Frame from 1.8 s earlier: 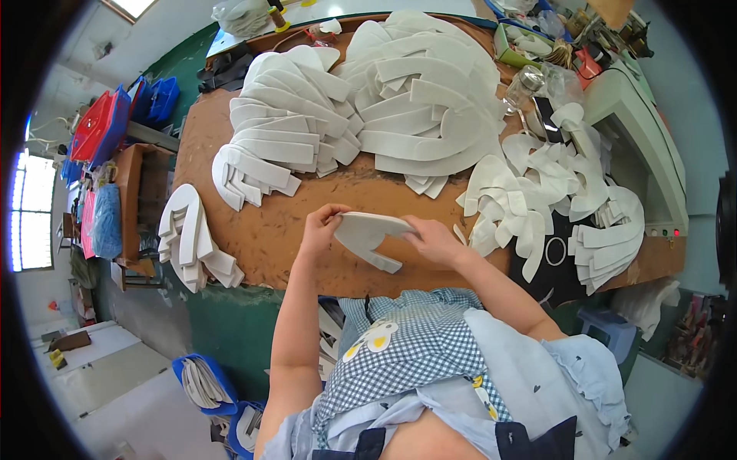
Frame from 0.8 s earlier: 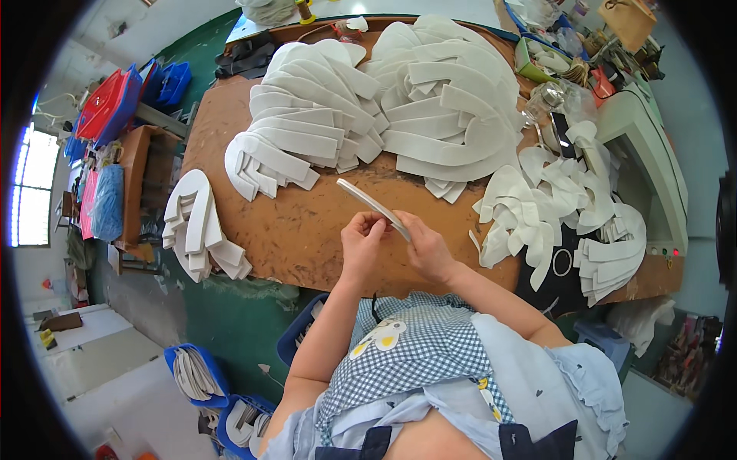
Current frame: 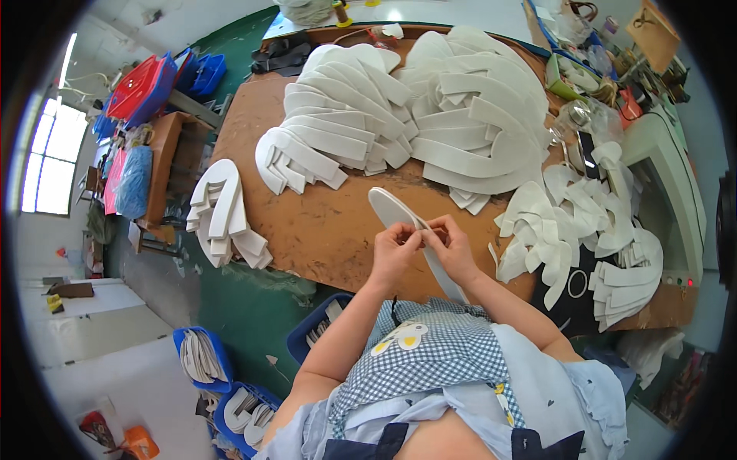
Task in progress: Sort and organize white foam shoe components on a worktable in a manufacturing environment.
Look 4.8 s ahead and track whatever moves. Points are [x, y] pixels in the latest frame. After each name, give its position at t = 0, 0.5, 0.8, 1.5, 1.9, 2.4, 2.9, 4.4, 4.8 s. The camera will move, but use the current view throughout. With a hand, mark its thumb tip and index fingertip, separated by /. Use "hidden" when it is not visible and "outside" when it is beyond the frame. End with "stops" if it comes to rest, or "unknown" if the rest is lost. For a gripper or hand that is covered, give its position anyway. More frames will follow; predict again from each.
long white U-shaped foam piece: [403, 214] [265, 209] [260, 169] [296, 144] stops
long white U-shaped foam piece: [407, 215] [537, 200] [514, 205] [493, 228] [494, 232] [472, 244] stops
small white arch-shaped piece: [526, 202] [526, 202] [526, 202] [526, 202] [526, 202] [503, 204] [422, 230] [417, 222] [418, 221]
left hand: [419, 232]/[419, 233] [244, 218]/[247, 217] [240, 156]/[239, 162] [421, 274]/[413, 262] [410, 266]/[407, 252] [415, 264]/[407, 242] [408, 247]/[406, 250] [402, 251]/[401, 256] [402, 248]/[395, 238]
right hand: [426, 233]/[427, 230] [552, 199]/[549, 193] [489, 224]/[483, 218] [536, 219]/[546, 207] [541, 217]/[544, 205] [524, 219]/[529, 216] [445, 226]/[449, 227] [437, 215]/[442, 217] [438, 214]/[443, 214]

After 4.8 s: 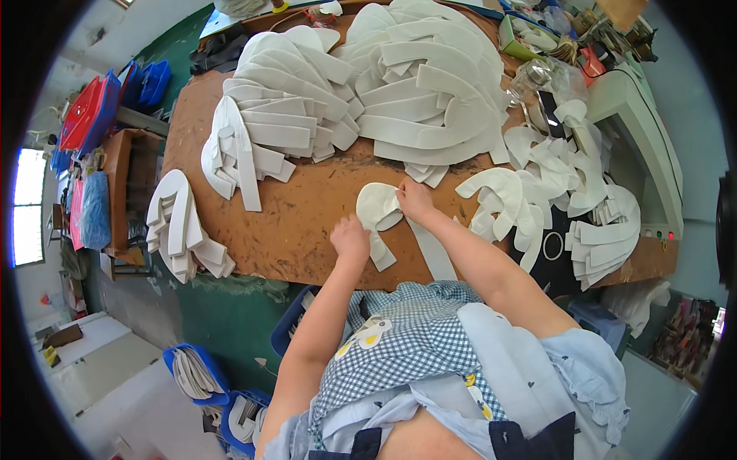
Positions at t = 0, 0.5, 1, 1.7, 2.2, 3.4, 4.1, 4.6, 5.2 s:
long white U-shaped foam piece: [423, 233] [423, 233] [423, 233] [423, 233] [423, 233] [428, 220] [419, 216] [416, 215] [405, 212]
small white arch-shaped piece: [377, 201] [380, 195] [379, 195] [391, 199] [382, 197] [267, 202] [308, 185] stops
left hand: [363, 232]/[354, 223] [392, 231]/[393, 201] [391, 233]/[401, 206] [384, 216]/[377, 187] [386, 243]/[384, 214] [233, 211]/[242, 210] [376, 245]/[362, 236] [380, 251]/[360, 241] [362, 240]/[356, 240]
right hand: [397, 191]/[402, 190] [421, 215]/[429, 212] [420, 217]/[427, 212] [421, 265]/[425, 234] [418, 225]/[429, 221] [438, 227]/[435, 220] [427, 219]/[427, 211] [423, 214]/[427, 209] [422, 220]/[422, 222]

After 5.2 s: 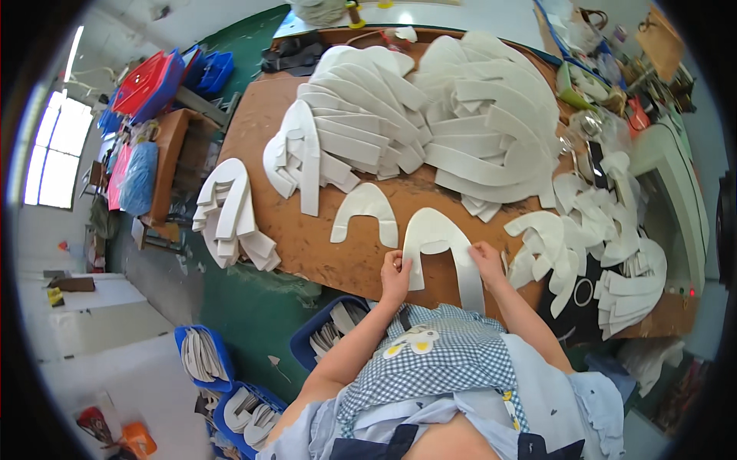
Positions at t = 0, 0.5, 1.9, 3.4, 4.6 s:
long white U-shaped foam piece: [455, 240] [328, 133] [288, 169] stops
small white arch-shaped piece: [367, 199] [367, 199] [367, 200] [437, 240] [425, 226]
small white arch-shaped piece: [431, 225] [304, 118] [274, 153] stops
long white U-shaped foam piece: [237, 189] [237, 189] [450, 225] [466, 260] [466, 260]
left hand: [409, 260]/[404, 259] [269, 162]/[272, 158] [368, 223]/[362, 219] [420, 255]/[416, 258] [410, 244]/[407, 250]
right hand: [467, 250]/[467, 253] [451, 260]/[455, 254] [468, 253]/[464, 245] [453, 232]/[455, 229] [437, 214]/[442, 214]

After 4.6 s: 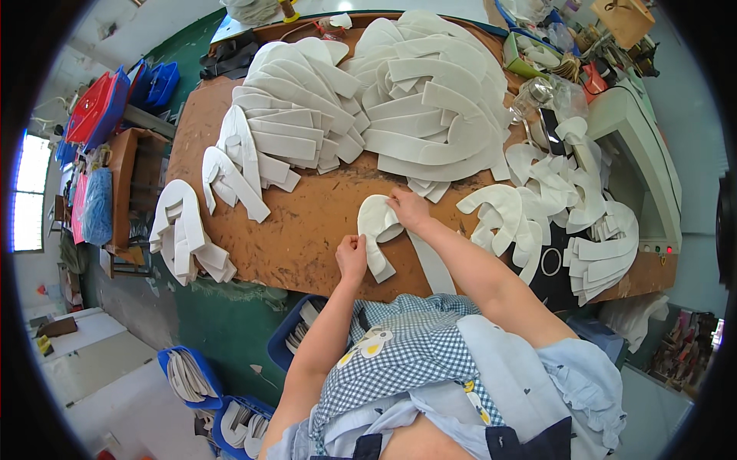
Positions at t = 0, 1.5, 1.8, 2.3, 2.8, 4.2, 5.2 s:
small white arch-shaped piece: [375, 214] [380, 206] [384, 206] [385, 206] [394, 212] [377, 215] [378, 215]
left hand: [363, 235]/[360, 241] [392, 246]/[391, 213] [400, 252]/[399, 217] [403, 250]/[402, 217] [403, 241]/[405, 211] [412, 251]/[411, 230] [406, 236]/[406, 234]
right hand: [386, 201]/[392, 200] [416, 218]/[423, 213] [421, 227]/[429, 220] [421, 226]/[428, 220] [428, 246]/[441, 250] [418, 237]/[420, 233] [415, 242]/[412, 230]

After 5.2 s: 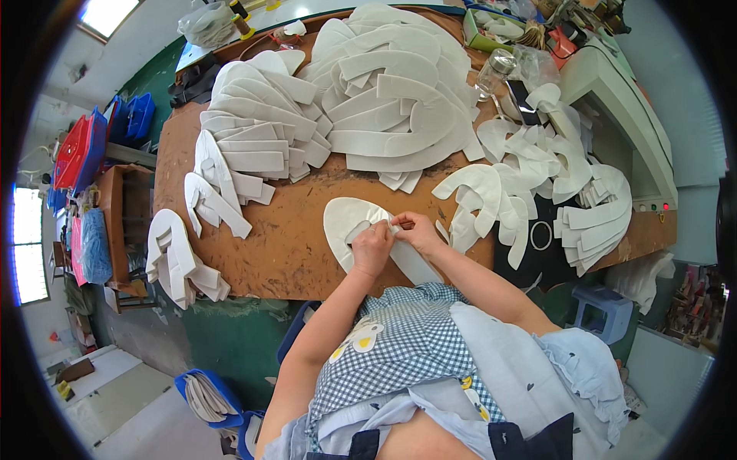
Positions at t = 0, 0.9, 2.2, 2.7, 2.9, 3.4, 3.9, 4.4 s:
small white arch-shaped piece: [355, 214] [282, 205] [243, 206] stops
long white U-shaped foam piece: [401, 250] [401, 250] [378, 223] [372, 223] [375, 222] [387, 224] stops
small white arch-shaped piece: hidden [355, 212] [339, 216] [361, 223] [366, 220] [348, 224] stops
left hand: [386, 231]/[385, 228] [227, 229]/[229, 223] [379, 225]/[371, 228] [351, 220]/[349, 222] [360, 226]/[360, 214] [374, 249]/[371, 219] [385, 253]/[387, 222] [368, 251]/[360, 222]
right hand: [396, 235]/[392, 223] [398, 233]/[400, 227] [393, 234]/[400, 224] [382, 210]/[385, 216] [379, 199]/[387, 210] [393, 218]/[400, 213] [397, 220]/[405, 212] [392, 256]/[386, 229]

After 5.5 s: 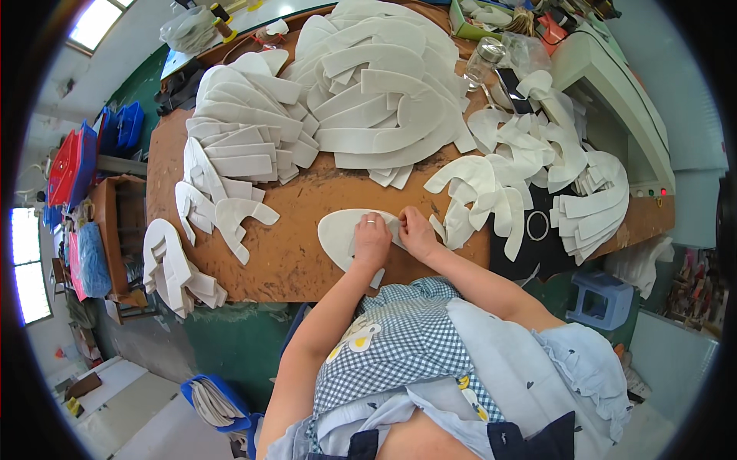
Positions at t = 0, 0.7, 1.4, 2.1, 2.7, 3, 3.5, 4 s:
long white U-shaped foam piece: [389, 225] [389, 225] [389, 225] [389, 225] [324, 244] [315, 263] [322, 258] [335, 247]
small white arch-shaped piece: [343, 227] [343, 227] [343, 227] [343, 227] [328, 232] [327, 241] [333, 230] [341, 224]
left hand: [383, 225]/[381, 220] [385, 245]/[384, 222] [382, 247]/[392, 230] [376, 248]/[360, 216] [354, 254]/[321, 239] [351, 248]/[327, 239] [348, 236]/[335, 225] [348, 236]/[326, 214]
right hand: [403, 226]/[404, 218] [394, 218]/[400, 219] [401, 220]/[409, 222] [380, 255]/[371, 223] [387, 235]/[383, 209] stops

